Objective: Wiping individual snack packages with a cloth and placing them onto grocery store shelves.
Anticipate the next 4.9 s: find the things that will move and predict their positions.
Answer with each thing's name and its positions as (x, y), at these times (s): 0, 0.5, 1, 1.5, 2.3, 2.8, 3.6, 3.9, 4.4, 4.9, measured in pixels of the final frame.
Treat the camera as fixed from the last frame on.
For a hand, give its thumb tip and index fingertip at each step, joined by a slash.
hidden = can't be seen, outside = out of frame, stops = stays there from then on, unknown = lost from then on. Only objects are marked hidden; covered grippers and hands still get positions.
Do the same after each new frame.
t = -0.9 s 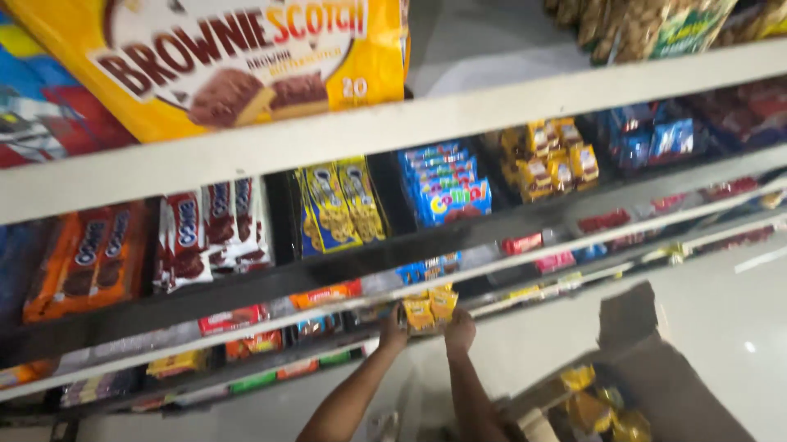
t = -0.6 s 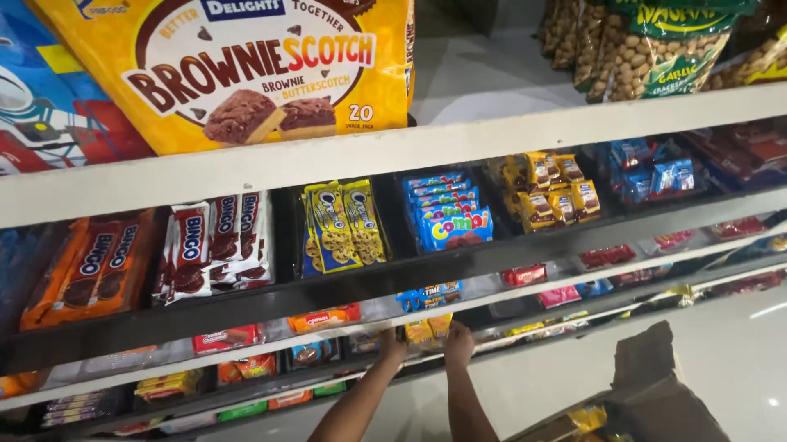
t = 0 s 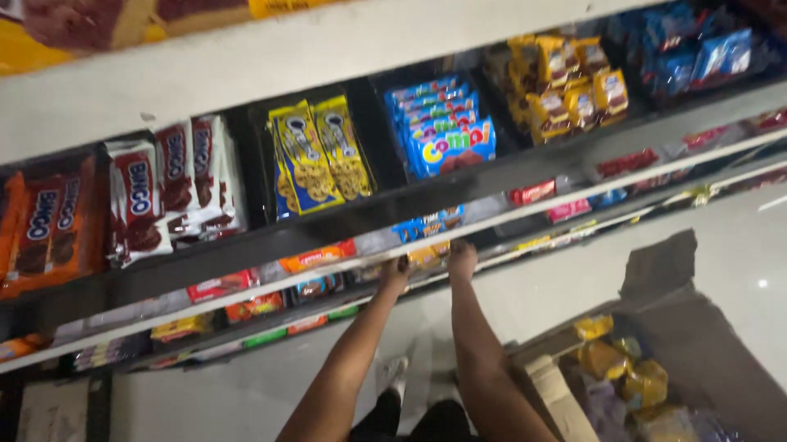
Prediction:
clear tray of yellow snack packs: (428, 255) (428, 226) (426, 236) outside stops
light purple cloth: (605, 408) (605, 408) (605, 408) (605, 408) (605, 408) (605, 408) outside outside outside outside
small yellow snack pack: (646, 383) (646, 383) (646, 383) (646, 383) (646, 383) (646, 383) (646, 383) (646, 383) (662, 397) outside
left hand: (412, 261)/(408, 257) (418, 271)/(409, 244) (414, 277)/(412, 250) (415, 278)/(414, 251) (464, 296)/(466, 287) outside/(635, 441) outside outside (631, 398)/(629, 398) outside
right hand: (452, 246)/(451, 246) (433, 253)/(435, 241) (430, 262)/(433, 247) (423, 269)/(428, 247) (516, 393)/(513, 379) outside outside outside outside outside

